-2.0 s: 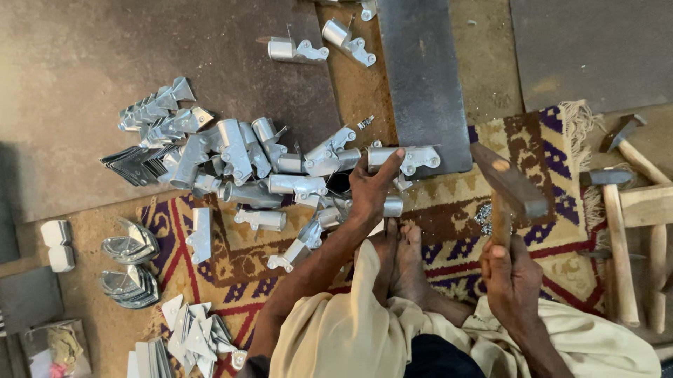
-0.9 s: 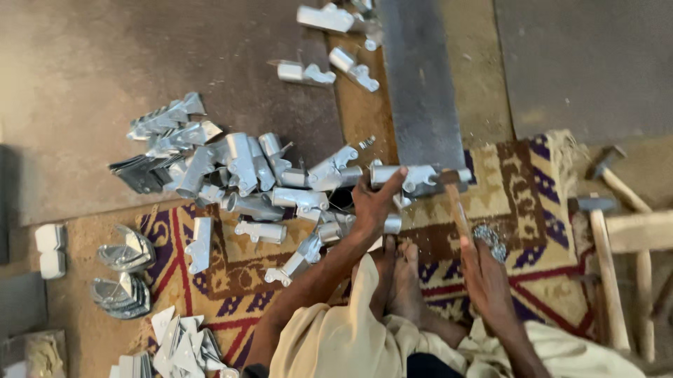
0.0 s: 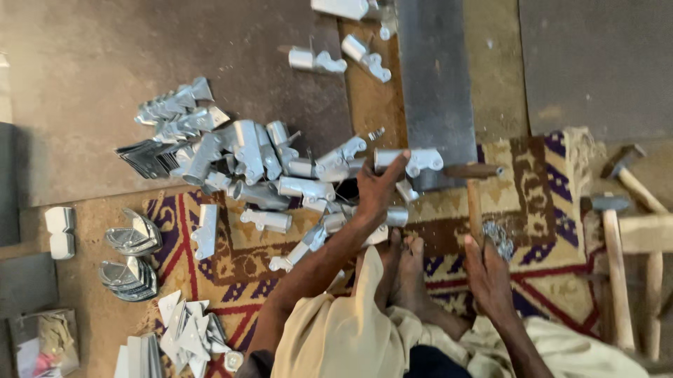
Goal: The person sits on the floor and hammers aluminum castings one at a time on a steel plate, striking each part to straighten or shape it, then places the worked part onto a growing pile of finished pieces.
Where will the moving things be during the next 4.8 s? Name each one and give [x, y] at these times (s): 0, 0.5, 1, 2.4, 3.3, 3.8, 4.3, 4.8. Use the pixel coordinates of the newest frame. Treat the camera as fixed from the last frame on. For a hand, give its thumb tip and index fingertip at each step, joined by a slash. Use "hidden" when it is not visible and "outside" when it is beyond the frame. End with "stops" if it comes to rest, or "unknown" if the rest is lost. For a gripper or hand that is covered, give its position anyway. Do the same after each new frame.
cross-peen hammer with wooden handle: [474, 210] [459, 211] [459, 211] [489, 197] [459, 200] [465, 197] [528, 208] [469, 207]
silver tubular metal bracket: [409, 161] [395, 154] [414, 156] [426, 146] [430, 153] [430, 154] [430, 154] [413, 149]
left hand: [405, 154]/[398, 153] [365, 154]/[365, 154] [383, 158]/[378, 153] [402, 155]/[403, 160] [415, 160]/[408, 170] [417, 161]/[410, 169] [416, 162]/[408, 175] [402, 151]/[394, 154]
right hand: [469, 236]/[468, 248] [515, 251]/[518, 248] [493, 279]/[501, 279] [482, 229]/[480, 239] [468, 236]/[470, 250] [470, 231]/[473, 243] [503, 243]/[492, 249] [465, 234]/[461, 257]

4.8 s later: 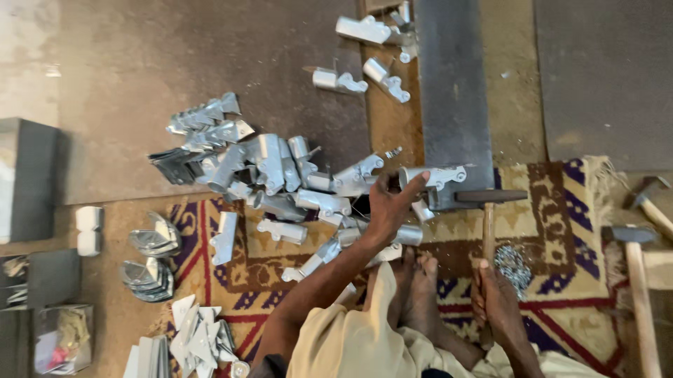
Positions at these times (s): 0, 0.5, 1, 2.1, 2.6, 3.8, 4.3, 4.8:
cross-peen hammer with wooden handle: [489, 236] [483, 232] [480, 238] [480, 238] [480, 238] [480, 238] [501, 220] [496, 233]
silver tubular metal bracket: [433, 177] [360, 62] [365, 47] stops
silver tubular metal bracket: [421, 209] [421, 209] [413, 193] [417, 208] [397, 191] [405, 179] [421, 183] [427, 183]
left hand: [421, 176]/[412, 178] [355, 60]/[351, 64] [414, 210]/[422, 193] [407, 221]/[408, 205] [372, 170]/[382, 175] [396, 175]/[399, 178] [413, 179]/[412, 179] [420, 180]/[416, 182]
right hand: [484, 264]/[479, 288] [482, 246]/[477, 260] [516, 280]/[523, 279] [516, 257]/[548, 242] [450, 216]/[487, 184] [455, 200]/[460, 188] [490, 243]/[489, 252] [497, 263]/[484, 279]

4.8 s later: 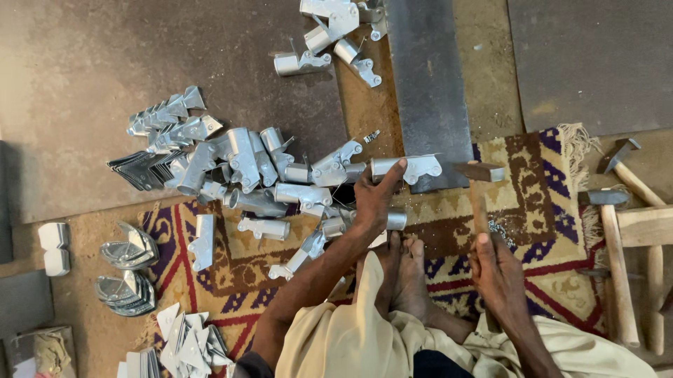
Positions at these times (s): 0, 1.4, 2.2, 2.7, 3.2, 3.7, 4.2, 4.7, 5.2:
cross-peen hammer with wooden handle: [480, 210] [478, 212] [570, 263] [469, 207] [474, 205] [474, 205] [474, 205] [474, 205] [490, 213]
silver tubular metal bracket: [407, 168] [406, 168] [404, 165] [391, 156] [392, 158] [391, 160] [387, 155] [393, 150] [422, 157]
left hand: [400, 164]/[397, 165] [401, 167]/[396, 167] [400, 162]/[395, 165] [380, 158]/[375, 155] [385, 158]/[381, 155] [384, 159]/[378, 154] [380, 154]/[373, 151] [369, 153]/[373, 151] [396, 160]/[400, 164]
right hand: [483, 240]/[471, 256] [480, 232]/[480, 239] [519, 256]/[519, 252] [466, 224]/[458, 247] [505, 247]/[509, 245] [532, 229]/[535, 228] [524, 222]/[535, 217] [425, 186]/[469, 155] [483, 240]/[480, 256]

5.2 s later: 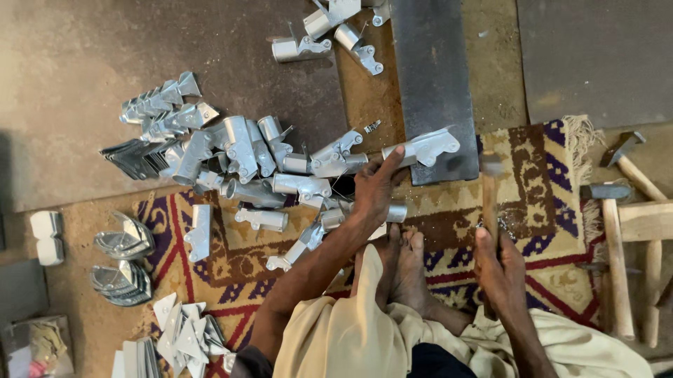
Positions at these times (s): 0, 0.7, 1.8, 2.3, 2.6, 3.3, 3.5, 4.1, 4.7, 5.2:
cross-peen hammer with wooden handle: [490, 207] [479, 219] [549, 246] [463, 201] [463, 207] [463, 207] [463, 207] [465, 199] [468, 214] [469, 213]
silver tubular metal bracket: [422, 149] [426, 155] [427, 154] [396, 144] [367, 173] [385, 177] [391, 169] [396, 165] [412, 166] [415, 166]
left hand: [395, 152]/[398, 156] [409, 158]/[401, 163] [411, 157]/[404, 162] [382, 142]/[376, 146] [337, 133]/[361, 140] [388, 149]/[379, 138] [381, 148]/[369, 135] [394, 145]/[391, 149] [414, 148]/[406, 159] [419, 150]/[405, 165]
right hand: [481, 233]/[477, 249] [477, 236]/[472, 241] [499, 246]/[491, 240] [462, 217]/[452, 244] [503, 225]/[511, 223] [513, 249]/[519, 247] [496, 221]/[499, 213] [452, 214]/[485, 198] [475, 244]/[467, 262] [472, 238]/[468, 252]

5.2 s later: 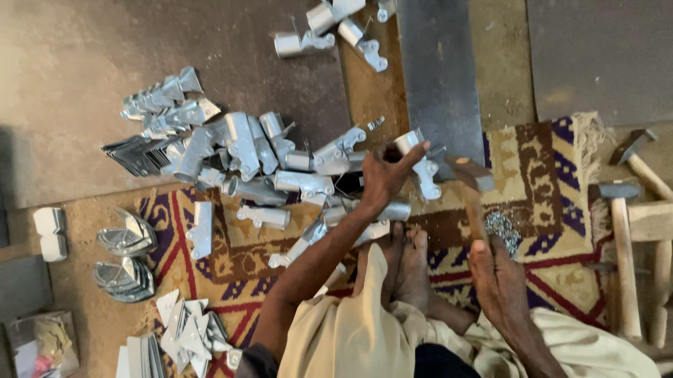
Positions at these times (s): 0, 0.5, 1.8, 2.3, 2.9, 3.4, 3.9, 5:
cross-peen hammer with wooden handle: [474, 212] [476, 217] [461, 188] [467, 193] [467, 193] [467, 193] [500, 201] [502, 210]
silver tubular metal bracket: [420, 164] [419, 163] [371, 144] [389, 138] [386, 142] [387, 142] [406, 141] [412, 145]
left hand: [424, 147]/[410, 163] [424, 147]/[410, 163] [361, 123]/[365, 124] [380, 127]/[386, 124] [383, 133]/[383, 130] [384, 136]/[381, 133] [401, 136]/[397, 134] [413, 136]/[402, 135]
right hand: [477, 237]/[473, 251] [480, 240]/[477, 238] [461, 203]/[456, 220] [505, 229]/[508, 228] [504, 244]/[510, 237] [428, 183]/[447, 167] [487, 223]/[484, 240] [488, 240]/[486, 244]

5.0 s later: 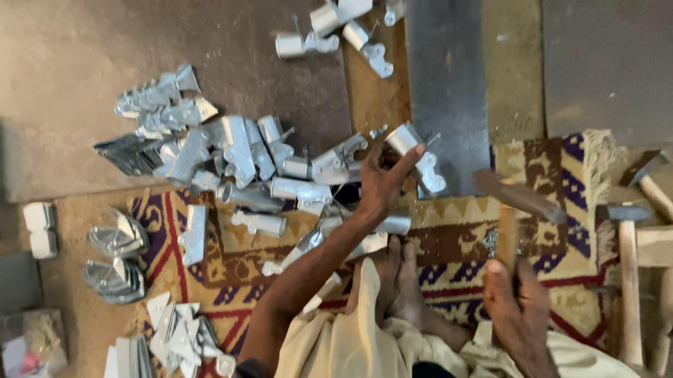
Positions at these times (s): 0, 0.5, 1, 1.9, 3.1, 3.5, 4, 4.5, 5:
cross-peen hammer with wooden handle: [508, 233] [481, 225] [472, 222] stops
silver tubular metal bracket: [416, 159] [412, 156] [343, 126] [330, 70] stops
silver tubular metal bracket: [388, 224] [388, 224] [388, 224] [388, 224] [377, 227] [381, 220] [373, 190] [387, 188] [384, 188]
left hand: [418, 150]/[406, 148] [410, 152]/[400, 145] [330, 112]/[333, 116] [362, 99]/[345, 77] [396, 233]/[402, 213] [392, 235]/[399, 205] [374, 195]/[379, 172] [392, 160]/[377, 140] [396, 164]/[387, 150]
right hand: [492, 264]/[490, 267] [475, 243]/[468, 264] [490, 224]/[465, 247] [490, 260]/[500, 258] [501, 273]/[527, 266] [504, 262]/[544, 252] [439, 191]/[482, 158] [467, 246]/[492, 234] [462, 242]/[486, 232]

